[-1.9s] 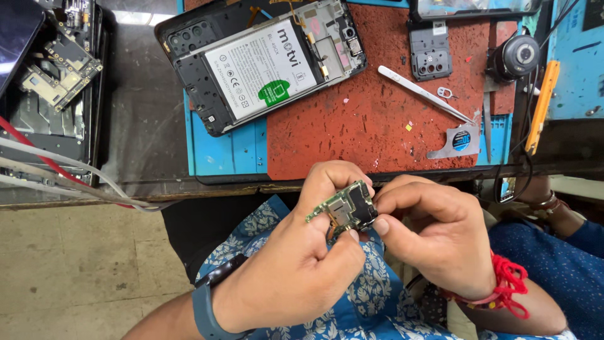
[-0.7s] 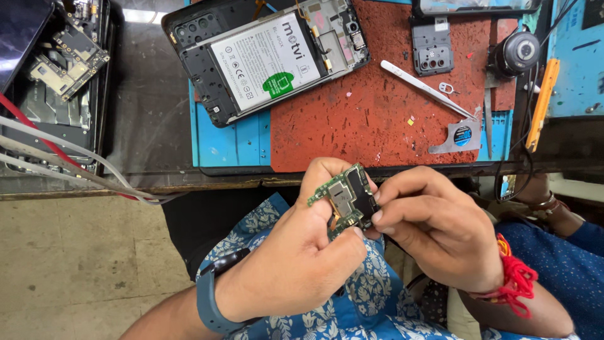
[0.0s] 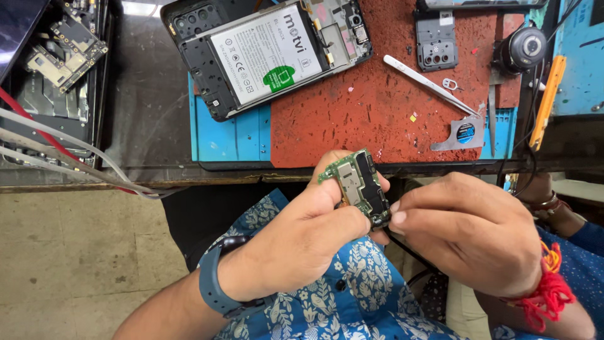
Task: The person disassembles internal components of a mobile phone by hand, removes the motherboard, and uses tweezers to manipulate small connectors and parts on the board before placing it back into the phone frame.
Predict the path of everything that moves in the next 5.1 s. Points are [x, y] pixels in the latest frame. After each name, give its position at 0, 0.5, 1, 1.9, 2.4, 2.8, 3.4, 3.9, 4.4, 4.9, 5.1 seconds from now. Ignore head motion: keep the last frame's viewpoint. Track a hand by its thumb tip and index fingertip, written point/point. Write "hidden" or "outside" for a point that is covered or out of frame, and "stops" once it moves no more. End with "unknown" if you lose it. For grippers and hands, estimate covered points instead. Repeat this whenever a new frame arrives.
green phone motherboard: [358, 187] [356, 187] [357, 204] [359, 204] [364, 201] [359, 200] [359, 188] [358, 182] [370, 187] [381, 189] [383, 192]
left hand: [367, 214]/[386, 195] [365, 223]/[385, 198] [370, 238]/[379, 193] [384, 242]/[372, 187] [383, 236]/[369, 198] [381, 234]/[366, 192] [379, 223]/[365, 183] [356, 196]/[368, 174] [372, 205]/[389, 180] [372, 207]/[391, 171] [372, 209]/[391, 175]
right hand: [401, 225]/[402, 212] [405, 244]/[402, 225] [413, 239]/[420, 222] [395, 227]/[396, 222] [400, 230]/[402, 224] [407, 226]/[399, 223] [390, 213]/[388, 210] [397, 207]/[386, 206] [395, 214]/[391, 207] [402, 231]/[406, 212] [402, 234]/[405, 214]

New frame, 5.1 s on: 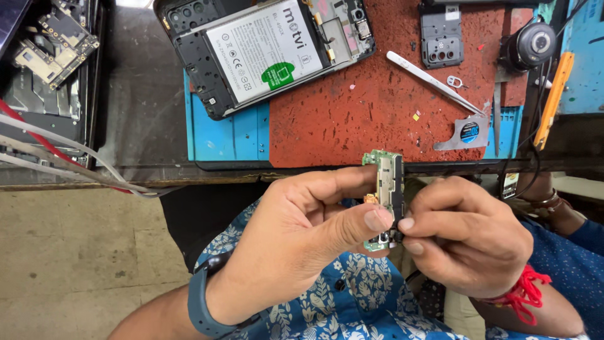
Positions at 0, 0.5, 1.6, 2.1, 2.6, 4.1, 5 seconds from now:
green phone motherboard: [387, 195] [395, 201] [368, 183] [379, 209] [383, 199] [404, 134] [390, 134]
phone frame with battery: [273, 50] [273, 50] [273, 50] [273, 50] [273, 50] [330, 137] [334, 138]
left hand: [376, 215]/[396, 178] [376, 226]/[393, 181] [366, 222]/[372, 168] [365, 238]/[364, 151] [365, 217]/[356, 123] [333, 180]/[361, 71] [336, 183]/[359, 85]
right hand: [406, 238]/[410, 218] [393, 251]/[409, 237] [403, 221]/[421, 196] [407, 219]/[390, 201] [413, 197]/[402, 199] [409, 169]/[420, 155] [399, 171]/[411, 151]

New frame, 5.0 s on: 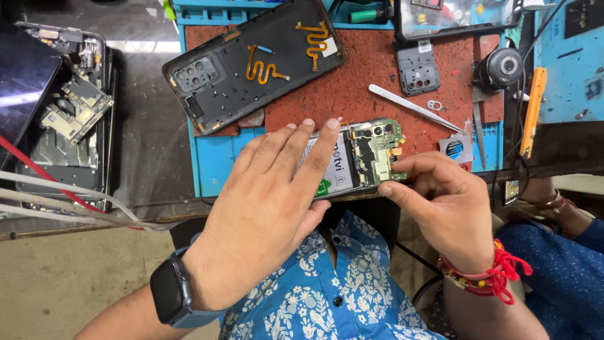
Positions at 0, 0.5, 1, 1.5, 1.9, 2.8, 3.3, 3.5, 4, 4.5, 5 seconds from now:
green phone motherboard: [376, 153] [373, 151] [374, 150] [375, 149] [375, 152] [372, 151] [370, 148] [369, 150] [377, 182] [364, 223] [364, 252]
phone frame with battery: [319, 164] [317, 162] [320, 162] [319, 162] [319, 163] [318, 163] [318, 160] [317, 162] [343, 214] [344, 255] [348, 268]
left hand: [323, 206]/[332, 121] [325, 205]/[334, 129] [326, 206]/[333, 135] [326, 206]/[330, 135] [327, 207]/[330, 136] [328, 209]/[344, 144] [323, 194]/[353, 144] [325, 202]/[354, 138] [360, 268]/[332, 181] [346, 235]/[351, 214] [352, 272]/[353, 243]
right hand: [386, 188]/[396, 169] [392, 190]/[395, 163] [390, 187]/[399, 137] [391, 187]/[393, 126] [388, 187]/[393, 130] [385, 188]/[388, 139] [380, 190]/[383, 141] [400, 180]/[414, 148] [395, 196]/[382, 173] [377, 237]/[363, 213] [379, 251]/[367, 242]

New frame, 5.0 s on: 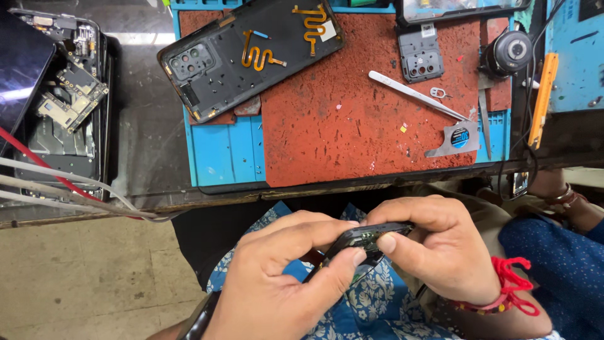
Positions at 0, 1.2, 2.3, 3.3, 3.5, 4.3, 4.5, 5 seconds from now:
green phone motherboard: [368, 241] [339, 225] [322, 217] [320, 198] [319, 198] [319, 203] [320, 204] [325, 210]
phone frame with battery: [351, 257] [328, 258] [318, 250] [319, 240] [319, 240] [318, 243] [319, 244] [321, 247]
silver tweezers: [418, 95] [418, 95] [418, 95] [449, 79] [550, 147] [426, 235] [422, 228] [393, 220]
left hand: [356, 260]/[356, 231] [315, 237]/[319, 217] [320, 235]/[307, 181] [316, 217]/[306, 165] [316, 217]/[306, 165] [312, 223]/[303, 172] [314, 225]/[305, 173] [317, 228]/[309, 178]
right hand: [384, 239]/[371, 231] [366, 243]/[355, 224] [369, 240]/[351, 217] [485, 102]/[487, 80] [520, 158]/[540, 127] [399, 237]/[429, 224] [396, 235]/[421, 219] [393, 230]/[396, 212]

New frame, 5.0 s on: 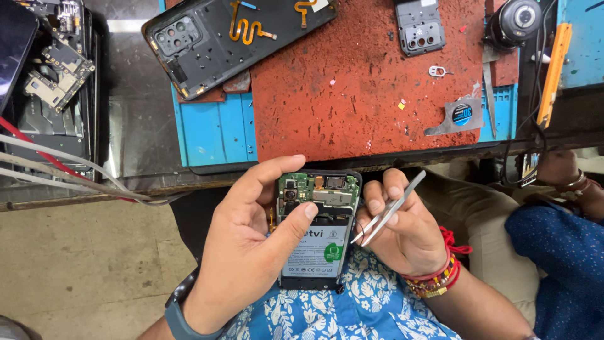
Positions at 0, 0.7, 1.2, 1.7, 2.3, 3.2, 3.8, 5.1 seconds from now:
green phone motherboard: [319, 194] [328, 206] [332, 204] [330, 210] [345, 214] [330, 207] [342, 218] [349, 217]
phone frame with battery: [315, 231] [318, 238] [323, 238] [325, 241] [338, 238] [324, 236] [336, 240] [339, 242]
silver tweezers: [393, 207] [409, 230] [420, 237] [444, 209] [407, 180] [390, 196] [398, 216] [398, 228]
left hand: [311, 213]/[303, 161] [317, 228]/[321, 181] [324, 235]/[315, 162] [330, 230]/[309, 169] [347, 233]/[336, 198] [332, 225]/[318, 196] [338, 239]/[328, 207] [328, 253]/[323, 200]
right hand: [391, 215]/[395, 197] [404, 234]/[414, 221] [420, 245]/[430, 230] [415, 225]/[416, 203] [367, 214]/[364, 199] [361, 241]/[356, 207] [358, 239]/[349, 224] [370, 251]/[354, 222]

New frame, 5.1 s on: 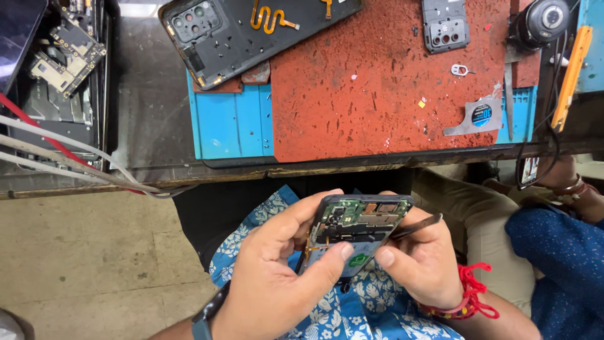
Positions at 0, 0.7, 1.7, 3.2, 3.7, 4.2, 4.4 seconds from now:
green phone motherboard: [362, 216] [359, 225] [364, 214] [373, 225] stops
silver tweezers: [413, 229] [411, 233] [414, 222] [428, 221] [425, 225] [422, 197] [421, 206]
left hand: [342, 252]/[337, 198] [344, 248]/[336, 210] [354, 250]/[337, 194] [359, 258]/[347, 210] stops
right hand: [383, 252]/[364, 221] [367, 253]/[361, 227] [385, 233]/[382, 209] [380, 239]/[393, 209] [384, 246]/[380, 220] [376, 245]/[379, 225] [376, 243]/[379, 220]

